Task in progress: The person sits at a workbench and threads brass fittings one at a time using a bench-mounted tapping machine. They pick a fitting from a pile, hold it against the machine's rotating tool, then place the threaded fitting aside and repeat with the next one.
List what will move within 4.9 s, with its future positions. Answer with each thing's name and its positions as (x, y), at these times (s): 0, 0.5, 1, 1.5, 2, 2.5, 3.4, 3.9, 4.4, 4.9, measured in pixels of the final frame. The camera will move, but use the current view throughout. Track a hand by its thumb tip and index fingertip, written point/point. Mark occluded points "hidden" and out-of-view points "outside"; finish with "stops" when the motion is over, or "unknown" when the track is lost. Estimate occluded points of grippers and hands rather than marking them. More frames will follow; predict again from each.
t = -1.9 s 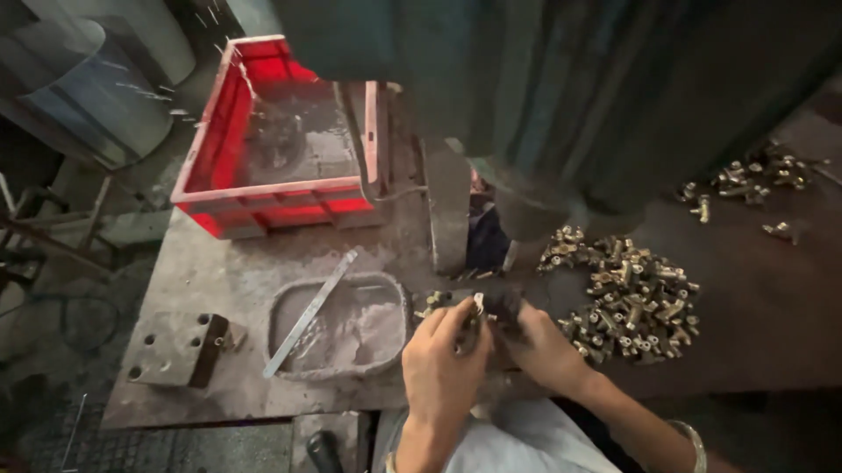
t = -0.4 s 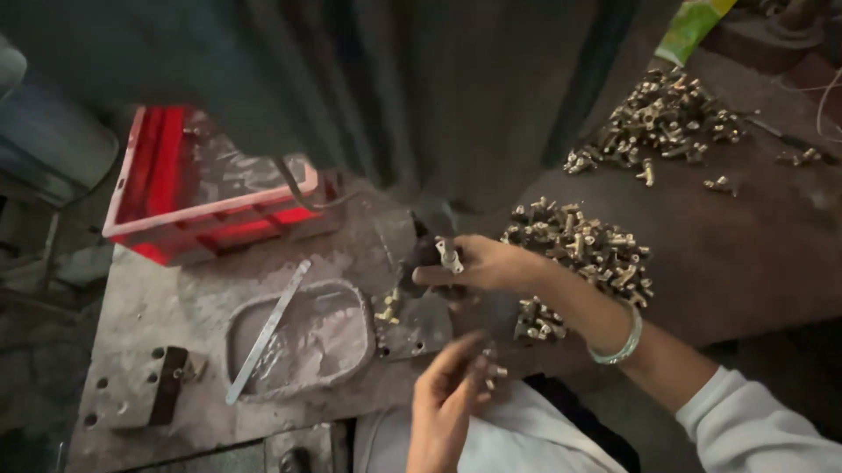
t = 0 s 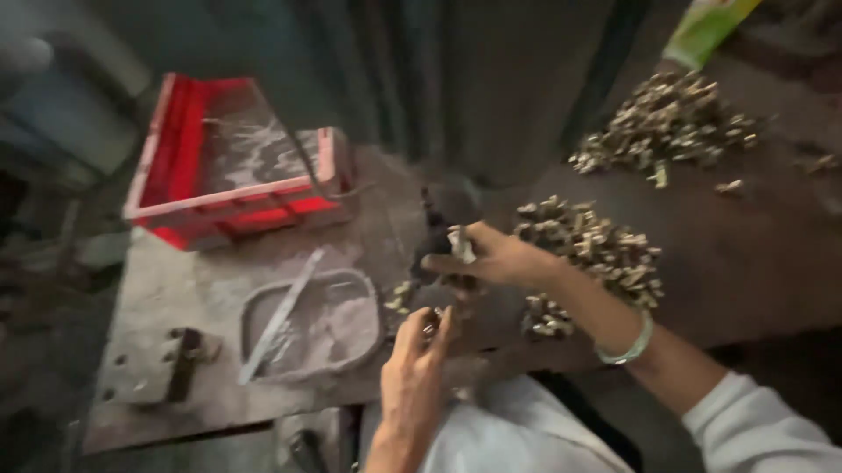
brass valve fitting: (460, 244) (456, 249) (464, 258) (463, 259) (461, 260) (460, 258) (462, 256) (460, 254) (479, 298) hidden
brass valve fitting: (399, 298) (399, 298) (399, 298) (399, 298) (399, 298) (399, 298) (408, 303) (418, 292) (413, 301) (409, 307)
brass valve fitting: (432, 323) (421, 314) (421, 314) (421, 314) (421, 314) (421, 314) (421, 314) (421, 314) (421, 314) (430, 305)
dark rag: (435, 252) (430, 251) (435, 251) (437, 250) (436, 253) (434, 250) (441, 247) (439, 247) (440, 272) (442, 295)
left hand: (436, 360)/(445, 316) (491, 339)/(491, 325) (344, 346)/(352, 329) (370, 355)/(369, 345) (421, 352)/(413, 340) (430, 344)/(418, 342) (405, 323)/(403, 303) (405, 317)/(377, 280) (408, 324)/(408, 294) (340, 314)/(330, 285)
right hand: (427, 276)/(442, 283) (414, 272)/(429, 286) (431, 244)/(441, 264) (428, 249)/(436, 265) (427, 251)/(436, 269) (423, 248)/(432, 264) (431, 247)/(430, 262) (431, 255)/(430, 265) (463, 304)/(472, 303) (464, 317)/(457, 305)

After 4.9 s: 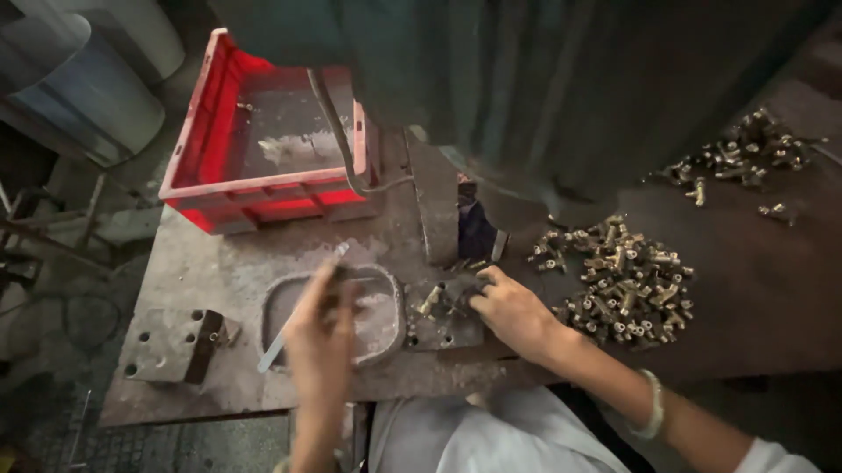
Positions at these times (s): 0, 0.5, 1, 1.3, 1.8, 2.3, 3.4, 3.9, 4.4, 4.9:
brass valve fitting: (430, 301) (430, 301) (430, 301) (430, 301) (430, 301) (430, 301) (430, 301) (430, 301) (434, 299) (437, 321)
brass valve fitting: (463, 300) (511, 247) (543, 235) (544, 256) (549, 256) (523, 258) (467, 251) (475, 254) (494, 248) (496, 256)
brass valve fitting: hidden hidden hidden hidden (475, 324) (458, 312) stops
dark rag: (466, 289) (519, 276) (519, 255) (521, 256) (526, 257) (517, 249) (511, 262) (516, 264) (522, 262) (522, 269)
left hand: (367, 301)/(358, 270) (490, 272)/(481, 245) (544, 317)/(548, 299) (527, 343)/(527, 310) (462, 359)/(479, 325) (512, 322)/(513, 311) (420, 352)/(415, 339) (430, 328)/(421, 316) (436, 316)/(427, 295) (444, 331)/(421, 301)
right hand: (487, 313)/(481, 301) (502, 282)/(493, 270) (500, 270)/(501, 261) (501, 280)/(491, 273) (509, 280)/(495, 281) (502, 277)/(486, 266) (497, 271)/(484, 263) (498, 274)/(486, 267) stops

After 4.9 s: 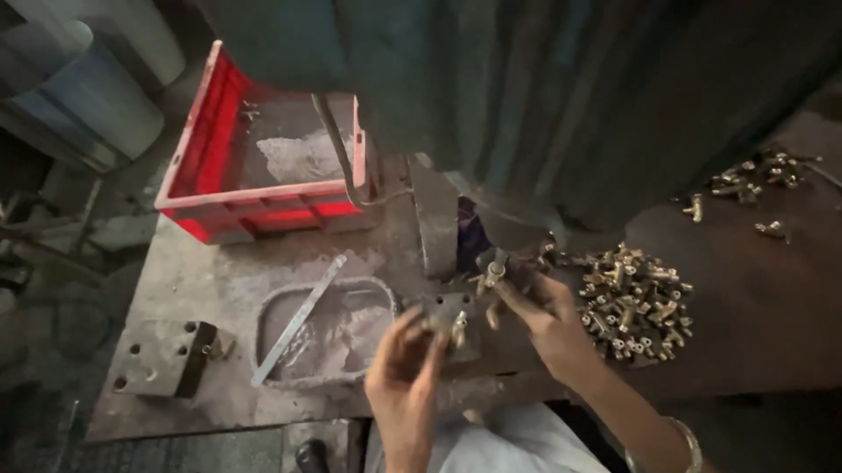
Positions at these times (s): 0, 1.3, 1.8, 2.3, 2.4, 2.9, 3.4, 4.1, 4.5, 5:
brass valve fitting: (432, 328) hidden (418, 305) stops
brass valve fitting: (459, 328) (476, 304) (489, 266) (486, 264) (484, 257) (477, 261) (495, 258) (488, 259) (490, 262) (486, 270)
brass valve fitting: hidden hidden hidden hidden hidden hidden hidden hidden (545, 344) (481, 332)
dark rag: (518, 279) (500, 301) (518, 277) (517, 266) (515, 262) (505, 268) (520, 252) (518, 252) (518, 255) (517, 267)
left hand: (438, 340)/(416, 309) (482, 317)/(472, 291) (501, 324)/(499, 310) (524, 322)/(519, 298) (525, 325)/(521, 297) (522, 314)/(518, 294) (533, 332)/(545, 321) (567, 331)/(573, 309) (543, 353)/(545, 328) (470, 367)/(485, 327)
right hand: (499, 286)/(486, 279) (495, 324)/(485, 302) (496, 285)/(487, 280) (490, 274)/(512, 261) (486, 267)/(501, 264) (487, 277)/(482, 269) (506, 269)/(487, 265) (504, 278)/(487, 272) (508, 277)/(493, 267) (506, 280)/(496, 265)

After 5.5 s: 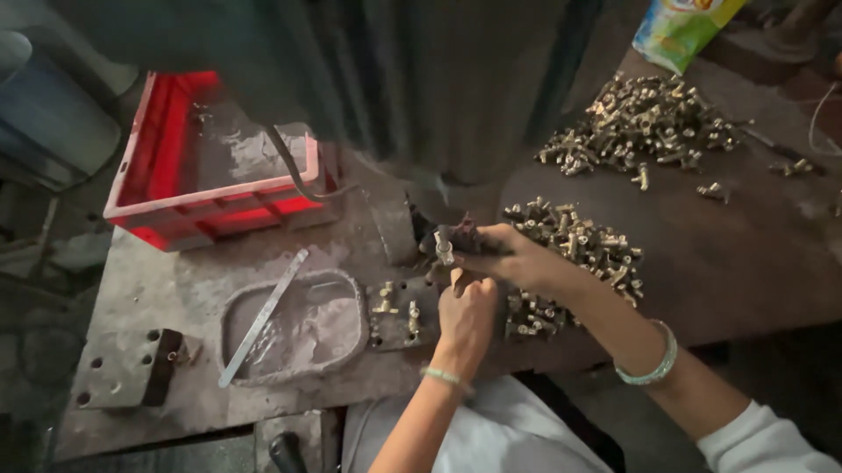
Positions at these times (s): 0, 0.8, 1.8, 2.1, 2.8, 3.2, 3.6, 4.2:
brass valve fitting: (385, 300) (385, 300) (385, 300) (393, 307) (410, 326) (400, 311) (389, 297) (389, 297)
brass valve fitting: (443, 248) (448, 246) (448, 248) (452, 245) (450, 253) (438, 267) (446, 353) hidden
brass valve fitting: (413, 318) (413, 318) (413, 318) (413, 318) (413, 318) (413, 318) (413, 318) (431, 287)
dark rag: (471, 240) (474, 256) (472, 255) (476, 256) (474, 262) (473, 277) (467, 280) (459, 284)
left hand: (480, 293)/(482, 278) (342, 327)/(341, 316) (398, 329)/(387, 316) (400, 298)/(386, 282) (402, 334)/(385, 307) (409, 292)/(419, 257) (421, 346)/(418, 327) (432, 297)/(420, 273)
right hand: (458, 267)/(446, 261) (454, 264)/(443, 259) (455, 260)/(444, 251) (453, 262)/(442, 259) (455, 268)/(444, 265) (461, 286)/(456, 277) (459, 365)/(451, 348) (456, 306)/(445, 281)

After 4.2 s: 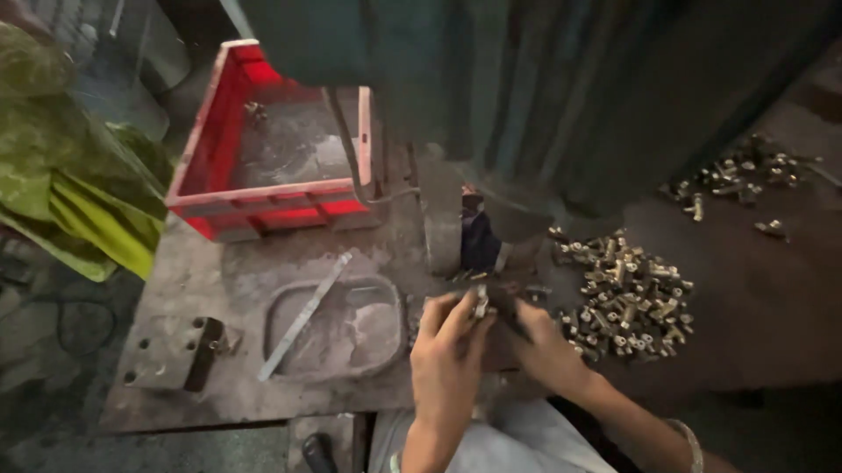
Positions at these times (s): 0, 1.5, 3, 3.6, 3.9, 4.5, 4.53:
brass valve fitting: (429, 310) (429, 310) (429, 310) (429, 310) (431, 308) (443, 334) (444, 337)
brass valve fitting: (482, 305) (501, 260) (503, 263) (501, 265) (505, 261) stops
dark rag: (504, 304) (530, 254) (529, 276) (527, 276) (529, 275) stops
left hand: (486, 316)/(474, 291) (467, 362)/(476, 311) (406, 359)/(403, 346) (451, 354)/(443, 345) (435, 320)/(423, 304) (445, 343)/(433, 320) (446, 344)/(432, 320)
right hand: (499, 325)/(489, 299) (516, 274)/(507, 261) (507, 281)/(494, 276) (505, 279)/(493, 272) (509, 282)/(498, 277) stops

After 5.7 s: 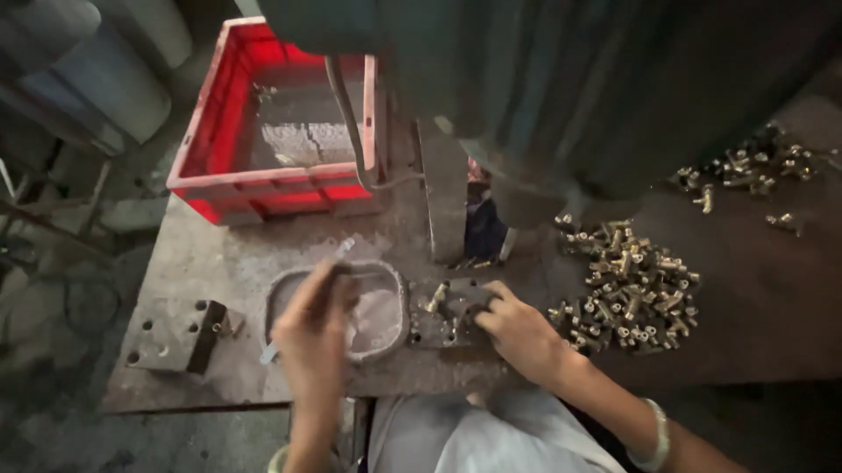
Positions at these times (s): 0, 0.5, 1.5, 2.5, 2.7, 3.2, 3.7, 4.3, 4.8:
brass valve fitting: (470, 313) (492, 267) (495, 260) (510, 245) (512, 253) (507, 258) (503, 264) (500, 263) (507, 261)
brass valve fitting: hidden hidden hidden (472, 313) (468, 317) (456, 325) stops
dark rag: (476, 300) (517, 292) (520, 264) (536, 243) (535, 248) (532, 269) (530, 274) stops
left hand: (357, 297)/(350, 270) (493, 285)/(465, 253) (592, 274)/(596, 258) (462, 356)/(477, 311) (467, 347)/(475, 304) (457, 351)/(457, 331) (381, 333)/(381, 319) (443, 359)/(437, 345) (465, 352)/(456, 301)
right hand: (498, 335)/(485, 323) (500, 298)/(497, 279) (496, 272)/(494, 265) (518, 267)/(506, 263) (515, 270)/(497, 262) (506, 275)/(495, 264) stops

